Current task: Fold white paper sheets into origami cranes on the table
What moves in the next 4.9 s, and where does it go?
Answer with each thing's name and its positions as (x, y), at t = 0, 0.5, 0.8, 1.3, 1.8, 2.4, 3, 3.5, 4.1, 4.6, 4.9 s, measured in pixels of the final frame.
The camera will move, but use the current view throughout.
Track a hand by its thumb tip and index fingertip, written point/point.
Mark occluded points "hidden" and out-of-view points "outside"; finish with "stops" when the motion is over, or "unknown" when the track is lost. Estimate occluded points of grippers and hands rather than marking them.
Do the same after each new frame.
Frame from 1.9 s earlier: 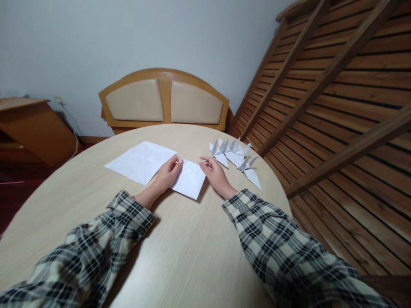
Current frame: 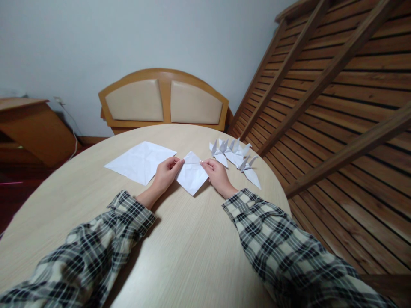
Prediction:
folded white origami paper: (192, 174) (194, 171) (194, 171) (194, 171) (194, 171) (195, 170) (195, 168) stops
right hand: (200, 162)/(201, 168) (202, 160)/(203, 166) (203, 160)/(203, 166) (203, 160)/(203, 166) (203, 160)/(203, 166) (206, 159)/(205, 166) stops

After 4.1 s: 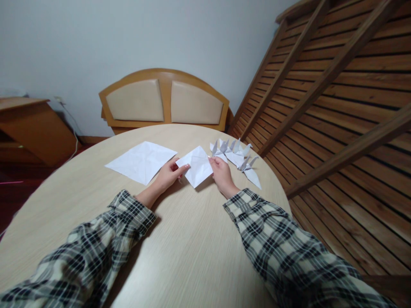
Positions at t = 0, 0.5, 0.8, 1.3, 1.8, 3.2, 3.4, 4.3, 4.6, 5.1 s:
folded white origami paper: (196, 167) (196, 166) (196, 165) (195, 165) (195, 164) (187, 158) (187, 158) (189, 161) stops
left hand: (190, 166)/(184, 170) (189, 167)/(184, 169) (190, 166)/(184, 168) (191, 170)/(184, 165) (192, 170)/(188, 166) (182, 161)/(180, 162) (182, 161)/(180, 162) (183, 162)/(180, 164) (183, 161)/(182, 162) (190, 169)/(187, 160)
right hand: (208, 157)/(208, 164) (208, 157)/(207, 164) (209, 157)/(208, 164) (208, 157)/(206, 163) (208, 157)/(206, 163) (203, 161)/(199, 162) (203, 162)/(198, 161) (204, 170)/(195, 164) (205, 173)/(195, 168) (207, 171)/(198, 165)

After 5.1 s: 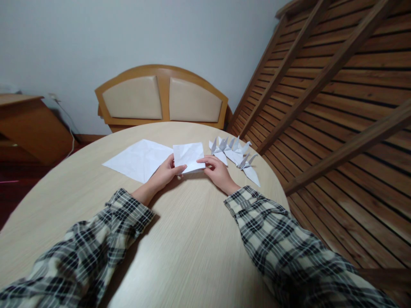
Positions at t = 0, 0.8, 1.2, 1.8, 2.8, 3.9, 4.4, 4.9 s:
folded white origami paper: (189, 157) (194, 158) (196, 157) (194, 158) (195, 160) (201, 157) (194, 157) (194, 158)
left hand: (188, 167)/(186, 158) (189, 166)/(188, 163) (187, 164)/(186, 168) (189, 165)/(187, 164) (191, 168)/(190, 164) (192, 170)/(189, 175) (190, 168)/(187, 173) (194, 177)/(190, 180)
right hand: (206, 169)/(197, 162) (204, 159)/(204, 160) (205, 158)/(207, 160) (202, 160)/(206, 160) (203, 158)/(203, 162) (208, 155)/(207, 158) (200, 160)/(201, 163) (200, 160)/(202, 159)

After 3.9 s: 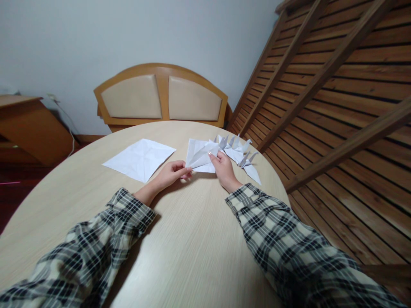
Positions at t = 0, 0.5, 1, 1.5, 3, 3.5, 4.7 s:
left hand: (193, 169)/(190, 174) (191, 167)/(188, 172) (195, 176)/(191, 179) (187, 161)/(187, 158) (183, 161)/(187, 157) (184, 162)/(187, 157) (189, 177)/(195, 170)
right hand: (209, 154)/(208, 157) (201, 159)/(202, 162) (201, 159)/(202, 158) (203, 160)/(206, 157) (201, 162)/(199, 157) (201, 162)/(199, 157) (200, 163)/(198, 161)

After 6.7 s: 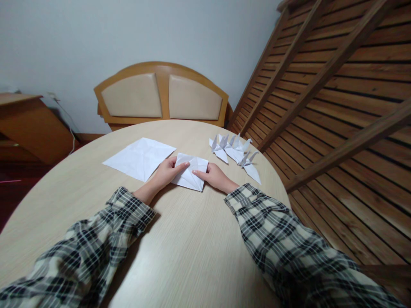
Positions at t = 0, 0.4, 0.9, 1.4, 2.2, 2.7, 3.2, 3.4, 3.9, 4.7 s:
folded white origami paper: (190, 171) (189, 169) (188, 167) (188, 167) (187, 166) (190, 159) (191, 159) (193, 162) (195, 162) (194, 167)
left hand: (191, 164)/(188, 166) (187, 160)/(184, 162) (186, 160)/(185, 162) (186, 159)/(182, 163) (184, 159)/(182, 162) (184, 156)/(183, 157) (186, 159)/(182, 166) (188, 162)/(186, 167) (185, 159)/(183, 167) (186, 160)/(184, 169)
right hand: (192, 173)/(189, 167) (187, 175)/(187, 176) (188, 175)/(193, 182) (189, 180)/(192, 182) (191, 182)/(194, 183) (192, 175)/(195, 177) (191, 172)/(194, 175) (195, 161)/(195, 172) (194, 165)/(192, 165) (205, 159)/(201, 154)

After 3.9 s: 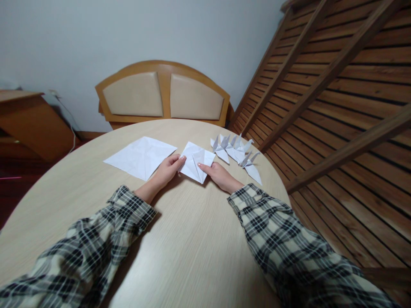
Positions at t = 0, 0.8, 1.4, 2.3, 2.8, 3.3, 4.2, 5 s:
folded white origami paper: (196, 162) (195, 167) (193, 176) (195, 179) stops
left hand: (187, 159)/(185, 167) (188, 160)/(185, 168) (185, 162)/(187, 154) (185, 179)/(184, 180) (186, 180)/(186, 177) (183, 173)/(187, 174) (176, 180)/(186, 175) (178, 180)/(187, 175)
right hand: (196, 165)/(193, 165) (207, 159)/(202, 154) (206, 166)/(205, 169) (211, 170)/(204, 174) (206, 170)/(202, 173) (205, 173)/(200, 172) (208, 176)/(200, 173) (210, 178)/(200, 174)

